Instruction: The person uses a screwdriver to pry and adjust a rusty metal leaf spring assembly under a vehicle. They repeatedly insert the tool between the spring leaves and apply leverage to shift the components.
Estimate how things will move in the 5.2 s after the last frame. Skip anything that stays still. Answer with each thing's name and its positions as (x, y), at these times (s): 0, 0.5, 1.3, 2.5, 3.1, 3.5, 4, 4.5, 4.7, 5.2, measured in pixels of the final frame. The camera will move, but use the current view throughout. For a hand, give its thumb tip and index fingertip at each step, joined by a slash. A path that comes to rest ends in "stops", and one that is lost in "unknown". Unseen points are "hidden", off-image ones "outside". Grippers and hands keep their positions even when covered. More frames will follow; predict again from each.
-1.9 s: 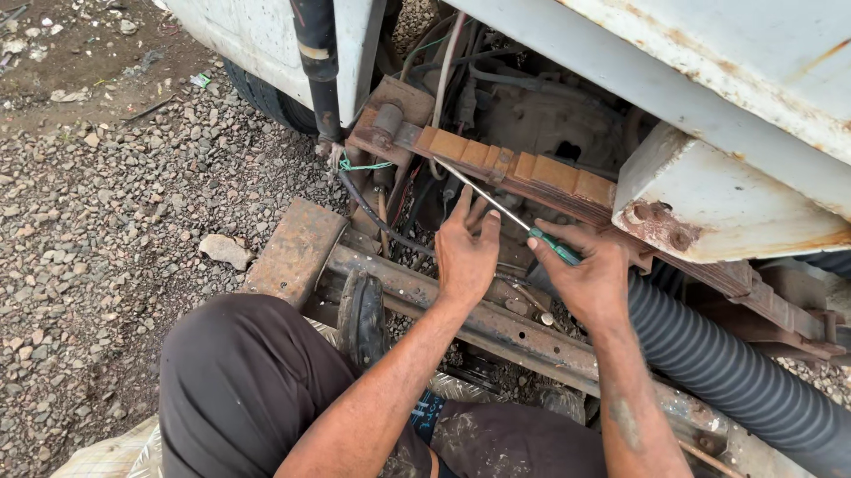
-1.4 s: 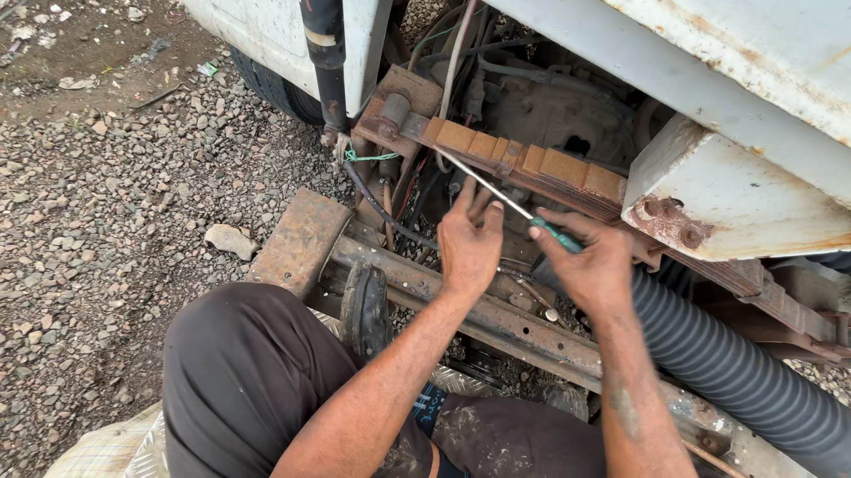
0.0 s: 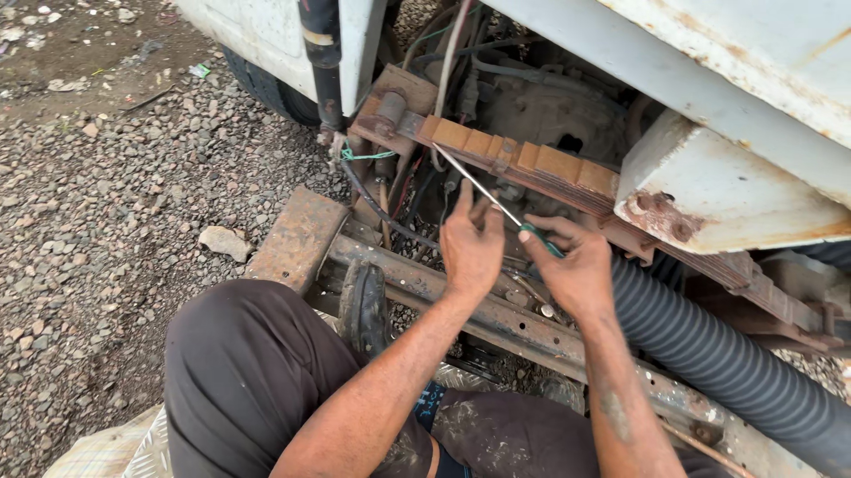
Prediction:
green-handled flathead screwdriver: (504, 208) (499, 209) (479, 205) (478, 208) (479, 234) (480, 220) (473, 212) (468, 215) stops
left hand: (494, 213)/(466, 179) (487, 207)/(462, 176) (484, 201)/(453, 173) (484, 207)/(460, 180) (485, 229)/(476, 195) (487, 218)/(480, 187) (481, 206)/(475, 183) (471, 210)/(467, 189) (471, 216)/(466, 195) (466, 204)/(460, 184)
right hand: (525, 238)/(528, 218) (520, 243)/(520, 221) (502, 242)/(504, 212) (497, 259)/(504, 227) (483, 276)/(467, 281) (475, 267)/(457, 262) (462, 263)/(458, 249) (449, 269)/(439, 282) (455, 270)/(442, 286) (456, 262)/(444, 277)

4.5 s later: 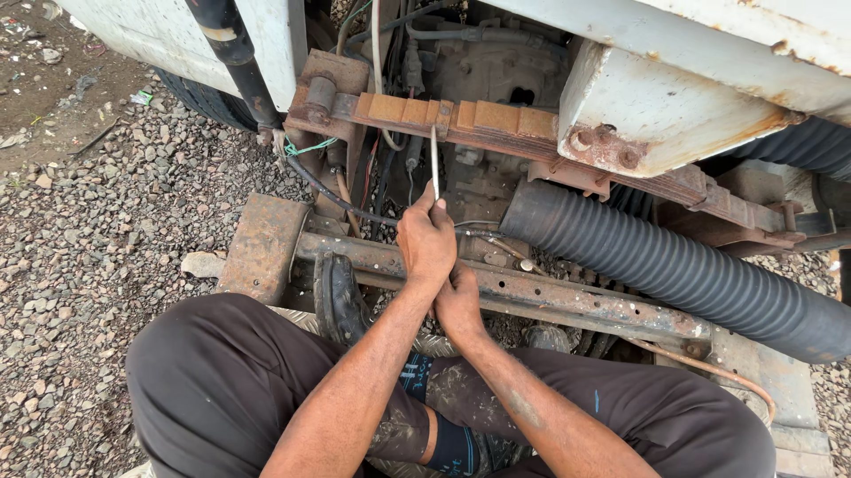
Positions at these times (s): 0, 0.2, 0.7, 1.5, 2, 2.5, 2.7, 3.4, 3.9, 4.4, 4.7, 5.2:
green-handled flathead screwdriver: (437, 207) (436, 214) (432, 210) (432, 205) (430, 201) (434, 212) (436, 212) (426, 212) (428, 202) (418, 195) (426, 208) (422, 190)
left hand: (439, 203)/(431, 182) (440, 209)/(432, 188) (433, 198)/(423, 178) (433, 201)/(424, 180) (434, 194)/(425, 173) (438, 204)/(431, 185) (439, 205)/(434, 182) (431, 197)/(427, 184) (433, 187)/(424, 166) (417, 201)/(411, 176) (430, 206)/(429, 193) (427, 176)/(421, 156)
right hand: (431, 264)/(424, 279) (438, 265)/(428, 283) (436, 256)/(428, 273) (438, 257)/(430, 272) (434, 256)/(425, 273) (434, 261)/(418, 273) (437, 266)/(419, 276) (430, 260)/(414, 278) (427, 261)/(412, 273) (409, 251)/(392, 251) (420, 264)/(395, 262) (412, 249)/(398, 246)

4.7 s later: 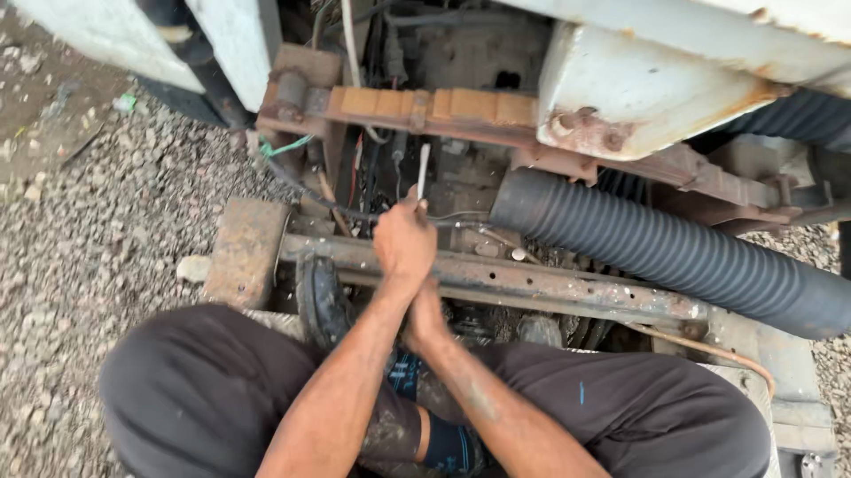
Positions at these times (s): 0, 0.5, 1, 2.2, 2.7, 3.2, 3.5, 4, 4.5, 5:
green-handled flathead screwdriver: (419, 212) (413, 195) (419, 211) (409, 193) (408, 205) (403, 201) (405, 203) (404, 191) (403, 191) (407, 214)
left hand: (422, 211)/(420, 197) (416, 183)/(409, 162) (419, 203)/(416, 188) (413, 182)/(405, 158) (412, 199)/(406, 181) (408, 194)/(402, 175) (409, 193)/(403, 171) (408, 179)/(402, 157) (406, 180)/(399, 158) (409, 196)/(405, 179)
right hand: (416, 269)/(391, 268) (407, 254)/(392, 251) (407, 267)/(395, 269) (402, 254)/(388, 262) (402, 265)/(391, 276) (396, 260)/(385, 277) (400, 260)/(388, 277) (398, 251)/(385, 260) (396, 255)/(384, 264) (402, 262)/(389, 273)

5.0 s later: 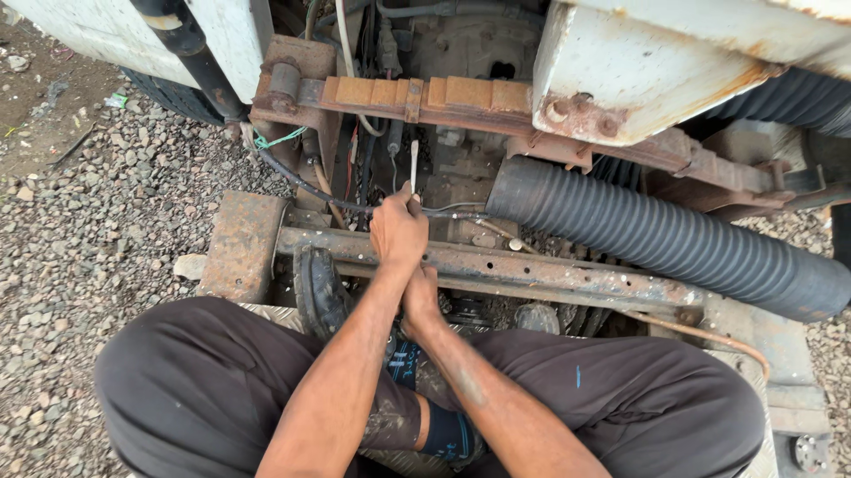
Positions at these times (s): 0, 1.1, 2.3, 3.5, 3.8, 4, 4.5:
green-handled flathead screwdriver: (412, 208) (422, 196) (427, 160) (413, 155) (409, 172) (405, 185) (415, 171)
left hand: (414, 191)/(410, 174) (429, 183)/(427, 172) (433, 155)/(431, 141) (431, 129)/(432, 126) (428, 133)/(426, 129) (429, 148)/(426, 139) (445, 157)/(438, 146)
right hand: (408, 256)/(395, 267) (414, 251)/(394, 263) (425, 222)/(437, 177) (395, 183)/(395, 162) (386, 204)/(384, 194) (381, 218)/(374, 208) (401, 220)/(395, 207)

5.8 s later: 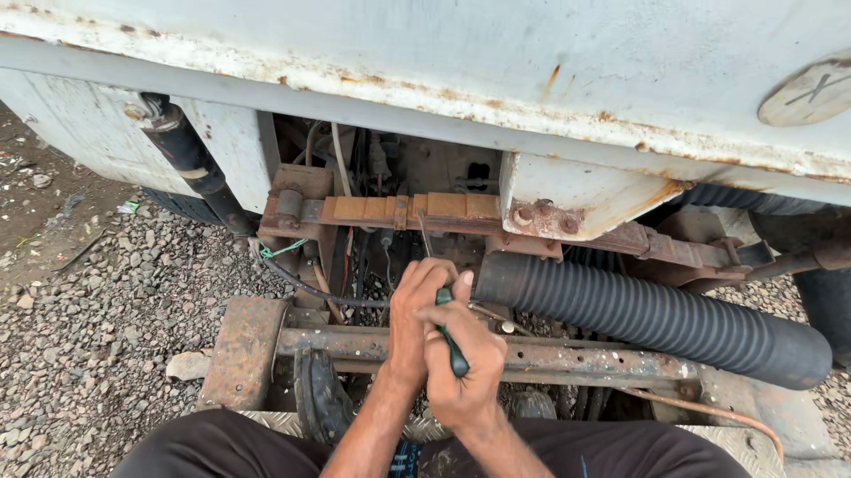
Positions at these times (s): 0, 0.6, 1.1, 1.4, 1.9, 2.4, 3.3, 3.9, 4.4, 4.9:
green-handled flathead screwdriver: (440, 287) (438, 286) (427, 290) (418, 300) (415, 303) (418, 285) (430, 314) (427, 282) (429, 280) (443, 295)
left hand: (466, 273)/(450, 281) (458, 274)/(449, 283) (449, 281)/(437, 288) (441, 292)/(427, 298) (437, 299)/(422, 307) (439, 278)/(428, 287) (446, 298)/(430, 307) (451, 269)/(439, 280) (453, 274)/(444, 284) (468, 287)/(457, 291)
right hand: (440, 322)/(427, 305) (437, 330)/(426, 313) (415, 327)/(409, 310) (388, 335)/(395, 314) (389, 341)/(389, 330) (410, 327)/(399, 308) (424, 332)/(420, 320) (420, 324)/(410, 309) (424, 324)/(409, 311) (432, 330)/(421, 315)

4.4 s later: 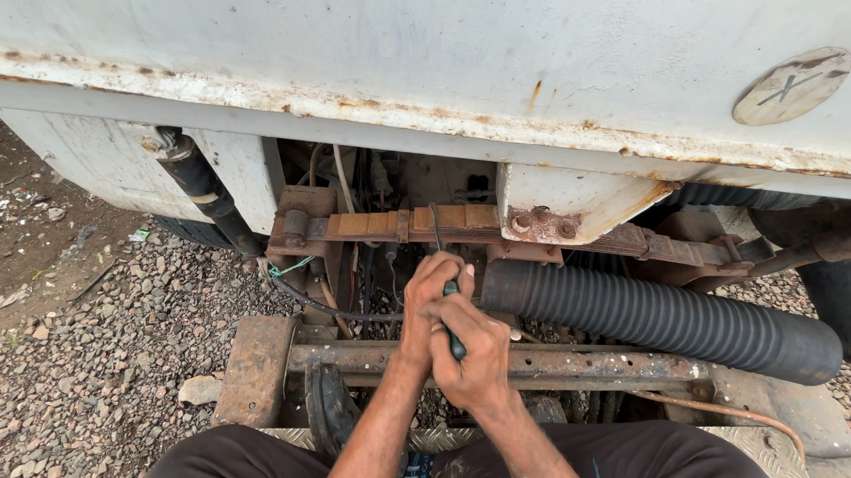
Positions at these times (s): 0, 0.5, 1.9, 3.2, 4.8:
green-handled flathead screwdriver: (447, 279) (464, 293) (504, 317) hidden (211, 230)
left hand: (471, 272)/(462, 283) (489, 284)/(476, 289) (164, 428)/(114, 390) outside (242, 236)/(257, 245)
right hand: (445, 324)/(428, 311) (454, 329)/(441, 314) (529, 332)/(507, 311) (709, 439)/(681, 418) (164, 279)/(179, 264)

